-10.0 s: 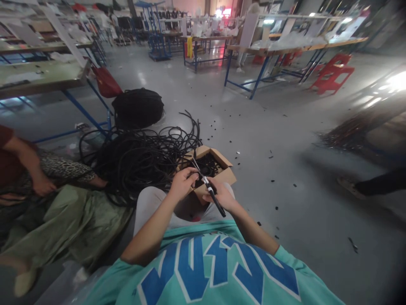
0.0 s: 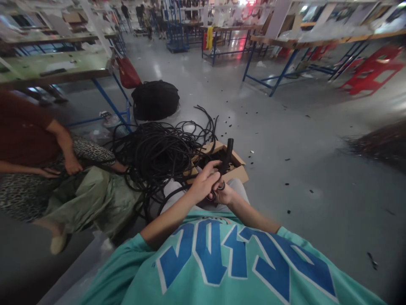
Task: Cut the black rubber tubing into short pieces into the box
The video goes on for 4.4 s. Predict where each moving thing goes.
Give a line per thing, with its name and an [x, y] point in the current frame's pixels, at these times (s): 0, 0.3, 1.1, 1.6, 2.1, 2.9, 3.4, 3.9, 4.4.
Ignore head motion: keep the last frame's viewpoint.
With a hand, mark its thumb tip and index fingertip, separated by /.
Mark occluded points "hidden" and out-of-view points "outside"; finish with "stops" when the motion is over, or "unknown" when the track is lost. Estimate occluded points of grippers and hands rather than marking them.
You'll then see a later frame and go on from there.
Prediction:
black and white scissors: [219, 184] [234, 185] [230, 185] [228, 185] [229, 187] [223, 183] [222, 177] [222, 171] [221, 163]
long black rubber tubing: [225, 161] [211, 161] [207, 175] [208, 168] [204, 171] [206, 172] [205, 166] [208, 161] [207, 162]
left hand: [221, 174]/[224, 166] [214, 169]/[215, 166] [208, 176]/[211, 173] [211, 167]/[212, 167] [209, 170]/[211, 170] [213, 173]/[211, 172] [212, 166]/[211, 167] [213, 160]/[212, 159] [214, 153]/[212, 158]
right hand: [209, 179]/[206, 188] [238, 184]/[227, 188] unknown

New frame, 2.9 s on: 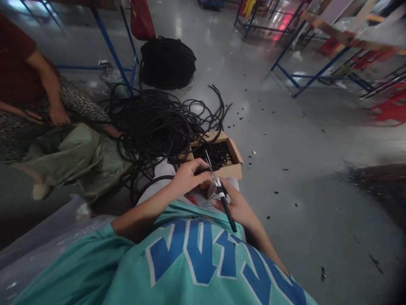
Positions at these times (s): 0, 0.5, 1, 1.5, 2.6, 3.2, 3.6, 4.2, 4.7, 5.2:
black and white scissors: [219, 186] [219, 178] [220, 170] [221, 161] [223, 172] [225, 174] [225, 174] [225, 172] [224, 162] [226, 160]
long black rubber tubing: [202, 169] [203, 162] [207, 155] [207, 156] [206, 153] [210, 159] [210, 158] [211, 158] [209, 154] [210, 152]
left hand: [211, 174]/[209, 172] [211, 164]/[210, 165] [213, 156]/[213, 154] [218, 148]/[214, 153] [214, 153]/[211, 151] [217, 164]/[216, 161] [218, 163]/[216, 160] [217, 161]/[218, 161] [221, 147]/[216, 154] [223, 147]/[218, 153]
right hand: [212, 201]/[212, 180] [212, 192]/[210, 178] [216, 180]/[213, 169] [218, 170]/[216, 161] [218, 182]/[218, 172] [220, 188]/[219, 169] [222, 187]/[218, 172] [220, 186]/[217, 170] [222, 173]/[218, 163] [223, 169]/[219, 158]

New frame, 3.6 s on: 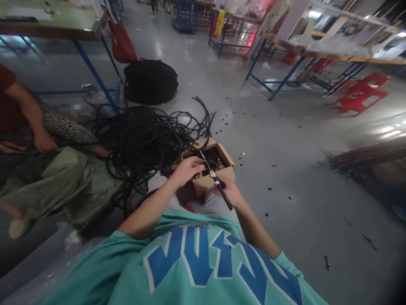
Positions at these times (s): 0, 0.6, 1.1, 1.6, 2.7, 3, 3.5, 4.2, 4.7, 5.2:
black and white scissors: [214, 177] [214, 175] [213, 166] [214, 164] [216, 162] [215, 163] [215, 162] [217, 162] [217, 162] [221, 161]
long black rubber tubing: [198, 164] [199, 164] [197, 161] [198, 159] [197, 153] [197, 153] [198, 155] [201, 154] [205, 150] [205, 147]
left hand: [206, 167]/[204, 165] [205, 166]/[207, 166] [208, 153]/[204, 159] [210, 152]/[206, 158] [209, 148]/[207, 153] [209, 149]/[206, 155] [211, 153]/[207, 157] [212, 153]/[210, 154] [210, 153]/[210, 151] [207, 153]/[209, 148]
right hand: [213, 190]/[208, 176] [211, 189]/[207, 175] [213, 177]/[208, 168] [212, 173]/[208, 164] [214, 174]/[210, 163] [214, 175]/[209, 165] [214, 174]/[210, 163] [217, 174]/[212, 162] [218, 174]/[215, 161] [217, 169]/[216, 161]

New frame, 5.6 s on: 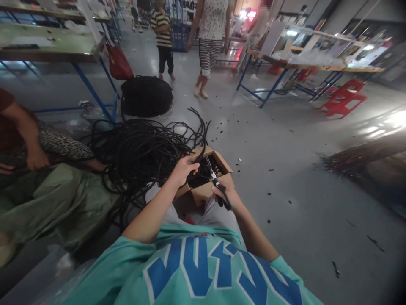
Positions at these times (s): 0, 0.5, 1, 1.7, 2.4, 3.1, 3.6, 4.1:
black and white scissors: [214, 179] [221, 192] [233, 212] [223, 209] [213, 203] [213, 200] [213, 198] [213, 192]
long black rubber tubing: [197, 158] [191, 162] [183, 166] [190, 176] [194, 185] [196, 184] [196, 183] [198, 180]
left hand: [201, 165]/[199, 162] [194, 167]/[192, 164] [186, 170]/[183, 166] [196, 182]/[193, 177] [202, 188]/[202, 186] [203, 189]/[201, 181] [206, 185]/[205, 185] [205, 182]/[204, 178]
right hand: [211, 189]/[210, 181] [215, 203]/[215, 193] [226, 222]/[227, 210] [219, 220]/[217, 205] [208, 217]/[205, 198] [209, 215]/[205, 197] [206, 212]/[205, 192] [209, 207]/[204, 192]

